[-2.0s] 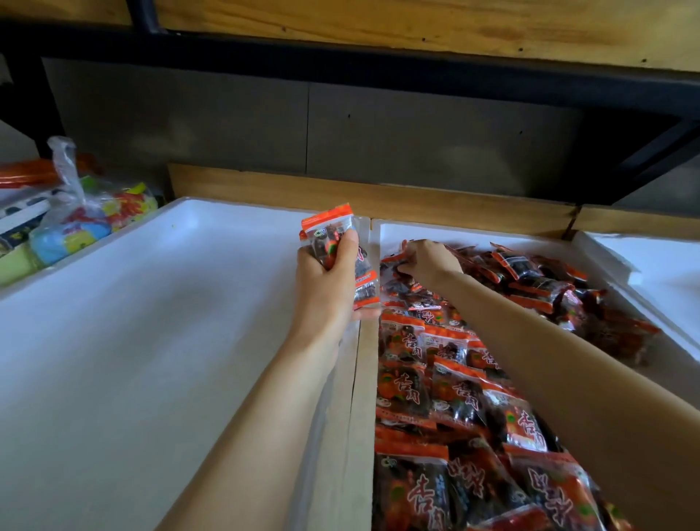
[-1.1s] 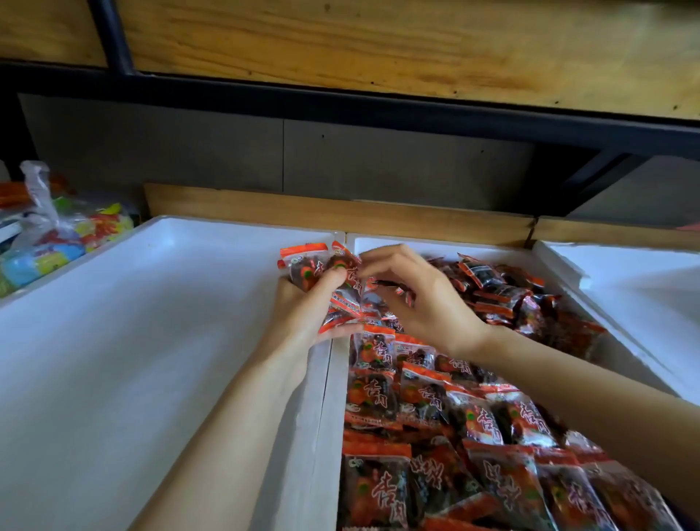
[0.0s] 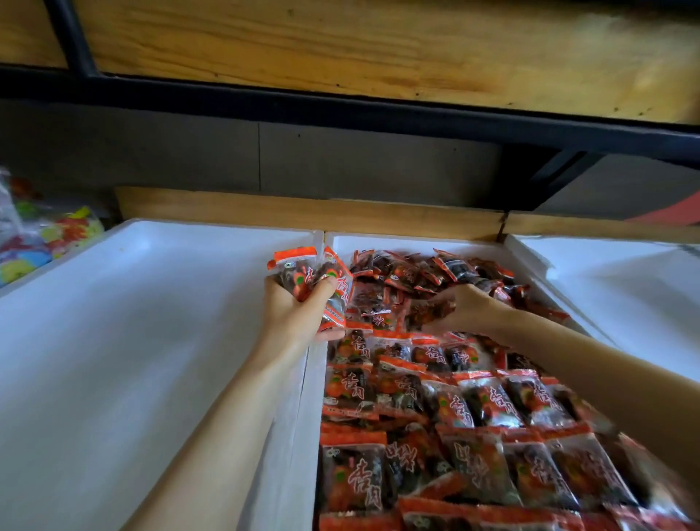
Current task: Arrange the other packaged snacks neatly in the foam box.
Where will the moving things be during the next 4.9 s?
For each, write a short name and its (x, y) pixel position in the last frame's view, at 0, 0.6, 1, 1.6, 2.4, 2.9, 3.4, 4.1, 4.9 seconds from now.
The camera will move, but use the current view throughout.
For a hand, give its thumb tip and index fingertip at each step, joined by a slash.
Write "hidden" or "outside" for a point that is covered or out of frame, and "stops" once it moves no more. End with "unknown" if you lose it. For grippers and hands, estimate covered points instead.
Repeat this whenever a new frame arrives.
bunch of red-edged snack packets: (303, 279) (310, 282) (310, 283) (315, 285) (332, 294) (357, 301) (356, 303) (377, 305) (446, 290)
red-edged dried fruit packet: (336, 282) (344, 284) (345, 285) (345, 290) (367, 299) (428, 297) (470, 345) (475, 354) (475, 354)
red-edged dried fruit packet: (424, 313) (422, 313) (450, 345) hidden hidden hidden hidden hidden hidden
left hand: (333, 276)/(330, 269) (339, 280)/(337, 271) (342, 281)/(329, 272) (345, 285)/(330, 276) (364, 293)/(347, 282) (371, 278)/(369, 283) (368, 280)/(360, 287) (390, 285)/(383, 289) (462, 265)/(445, 264)
right hand: (422, 330)/(426, 316) (426, 327)/(429, 320) (446, 327)/(433, 328) (403, 329)/(385, 318) (399, 279)/(390, 279) (438, 286)/(438, 291) (466, 328)/(457, 325) (519, 370)/(513, 361) (540, 316)/(542, 286)

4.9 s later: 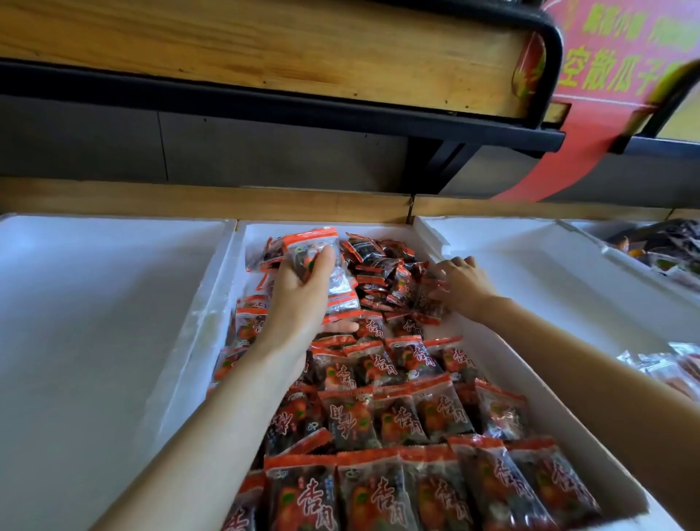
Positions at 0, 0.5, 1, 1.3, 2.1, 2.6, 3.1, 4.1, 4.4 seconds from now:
bunch of red-edged snack packets: (322, 268) (325, 286) (328, 285) (309, 277) (310, 283) (303, 276) (220, 246) (234, 257) (231, 257)
red-edged dried fruit packet: (435, 285) (433, 273) (343, 283) (319, 277) (318, 281) hidden hidden hidden hidden
red-edged dried fruit packet: hidden hidden hidden hidden (381, 246) (346, 274) (228, 239) hidden hidden
red-edged dried fruit packet: hidden hidden hidden hidden hidden hidden (322, 296) (277, 279) (260, 280)
left hand: (330, 244)/(324, 245) (334, 263)/(325, 264) (365, 269)/(357, 268) (334, 266)/(323, 257) (330, 265)/(312, 275) (346, 273)/(336, 259) (249, 231)/(234, 228) (267, 248)/(260, 242) (250, 233)/(250, 246)
right hand: (431, 287)/(434, 261) (439, 254)/(439, 262) (338, 260)/(342, 267) (410, 263)/(414, 259) (392, 249)/(390, 244) (344, 258)/(340, 277) (310, 286)/(325, 295) (269, 246)/(257, 259) (246, 270)/(256, 262)

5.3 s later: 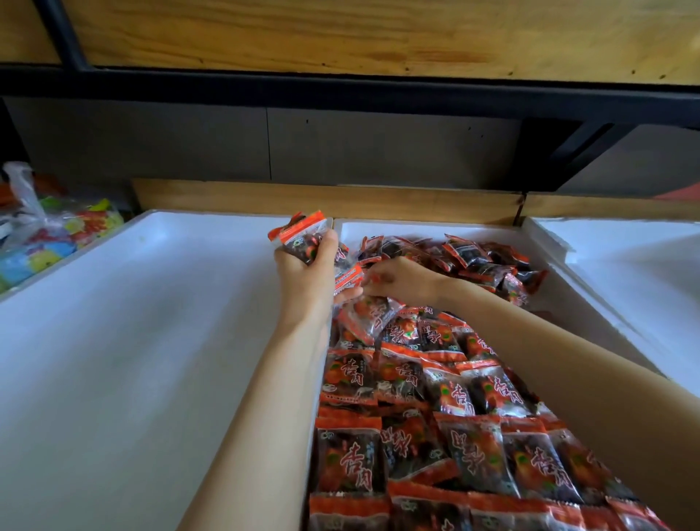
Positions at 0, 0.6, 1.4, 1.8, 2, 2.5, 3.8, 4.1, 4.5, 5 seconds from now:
bunch of red-edged snack packets: (312, 246) (310, 244) (359, 277) (359, 259) (362, 259) (334, 245) (398, 290) (393, 288) (417, 291) (496, 284)
red-edged dried fruit packet: (370, 314) (359, 331) hidden hidden hidden hidden hidden hidden hidden hidden
red-edged dried fruit packet: hidden hidden (375, 283) (429, 259) (451, 308) (427, 317) (443, 331) stops
red-edged dried fruit packet: hidden hidden hidden hidden hidden hidden (471, 270) (490, 331) (487, 335) (522, 341)
left hand: (329, 228)/(316, 232) (329, 227)/(317, 235) (345, 234)/(381, 259) (354, 246)/(360, 248) (356, 246)/(359, 241) (331, 235)/(333, 235) (414, 273)/(390, 253) (398, 273)/(378, 250) (419, 291)/(418, 264) (501, 296)/(510, 264)
right hand: (360, 290)/(362, 295) (345, 312)/(344, 304) (364, 289)/(366, 246) (439, 247)/(437, 242) (449, 295)/(447, 294) (406, 315)/(395, 295) (471, 258)/(465, 264) (486, 321)/(486, 323) (476, 321)/(480, 319) (518, 247)/(499, 275)

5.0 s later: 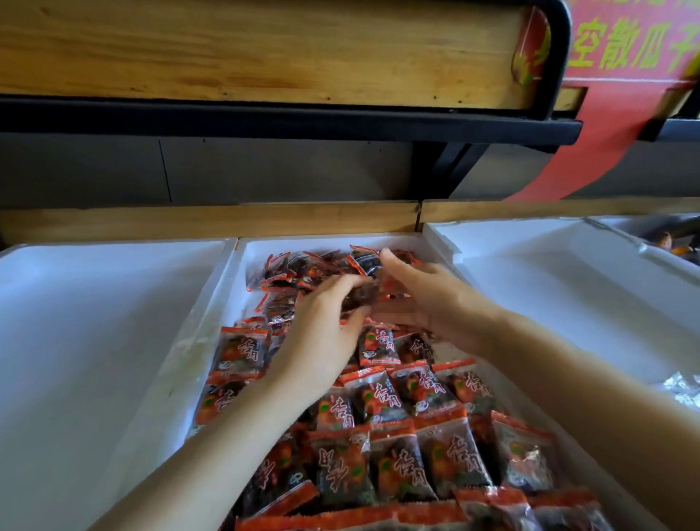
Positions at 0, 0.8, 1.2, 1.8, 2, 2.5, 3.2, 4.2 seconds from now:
bunch of red-edged snack packets: (359, 296) (378, 342) stops
second bunch of red-edged snack packets: hidden hidden hidden (375, 263) (366, 259) (331, 256) (287, 295) (311, 288)
red-edged dried fruit packet: hidden hidden hidden (409, 258) (417, 252) (340, 258) (295, 298) hidden
left hand: (369, 307)/(377, 274) (389, 348)/(383, 315) (371, 266)/(366, 245) (373, 278)/(369, 262) (374, 263)/(367, 247) (348, 245)/(351, 249) (296, 274)/(295, 274) (332, 283)/(325, 275)
right hand: (378, 258)/(365, 286) (389, 327)/(390, 320) (371, 286)/(377, 251) (414, 251)/(410, 251) (425, 239)/(421, 244) (346, 241)/(346, 245) (368, 281)/(364, 274) (413, 302)/(414, 304)

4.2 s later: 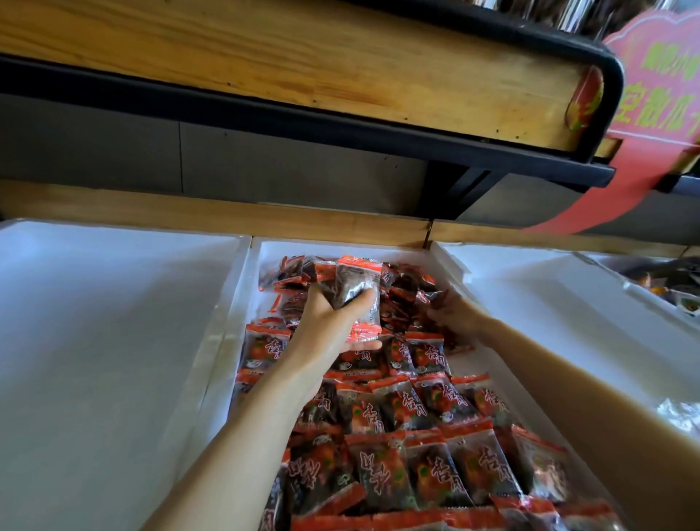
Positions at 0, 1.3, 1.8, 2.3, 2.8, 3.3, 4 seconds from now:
second bunch of red-edged snack packets: (352, 293) (356, 294) (353, 299) (358, 301) (364, 306) (367, 308) (371, 309)
red-edged dried fruit packet: (452, 340) (452, 340) (453, 338) (454, 335) (467, 349) (462, 355) (473, 360)
left hand: (374, 290)/(365, 282) (384, 290)/(367, 286) (380, 297)/(363, 297) (383, 296)/(356, 289) (392, 307)/(374, 306) (396, 309)/(375, 313) (413, 312)/(379, 292)
right hand: (425, 316)/(427, 318) (442, 301)/(434, 298) unknown

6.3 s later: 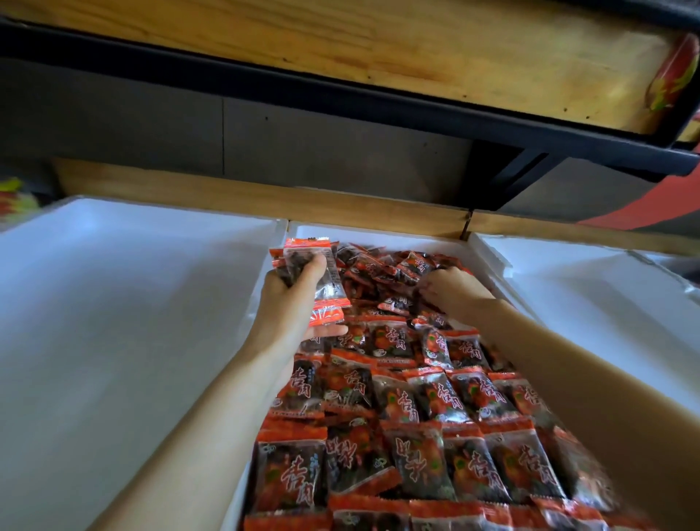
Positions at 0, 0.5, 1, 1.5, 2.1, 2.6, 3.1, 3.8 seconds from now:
second bunch of red-edged snack packets: hidden (336, 293) (355, 278) (360, 295) (216, 343) (287, 428) (295, 415) (334, 380)
red-edged dried fruit packet: hidden (378, 264) (412, 306) (493, 366) outside outside stops
red-edged dried fruit packet: hidden hidden (354, 269) (356, 282) (214, 324) (348, 423) (339, 405) (403, 479)
right hand: (425, 285)/(421, 287) (397, 257)/(402, 254) (397, 316)/(410, 276) (464, 348)/(448, 341) (278, 512)/(287, 468) (338, 403)/(353, 375) (394, 418)/(342, 352) (420, 492)/(396, 506)

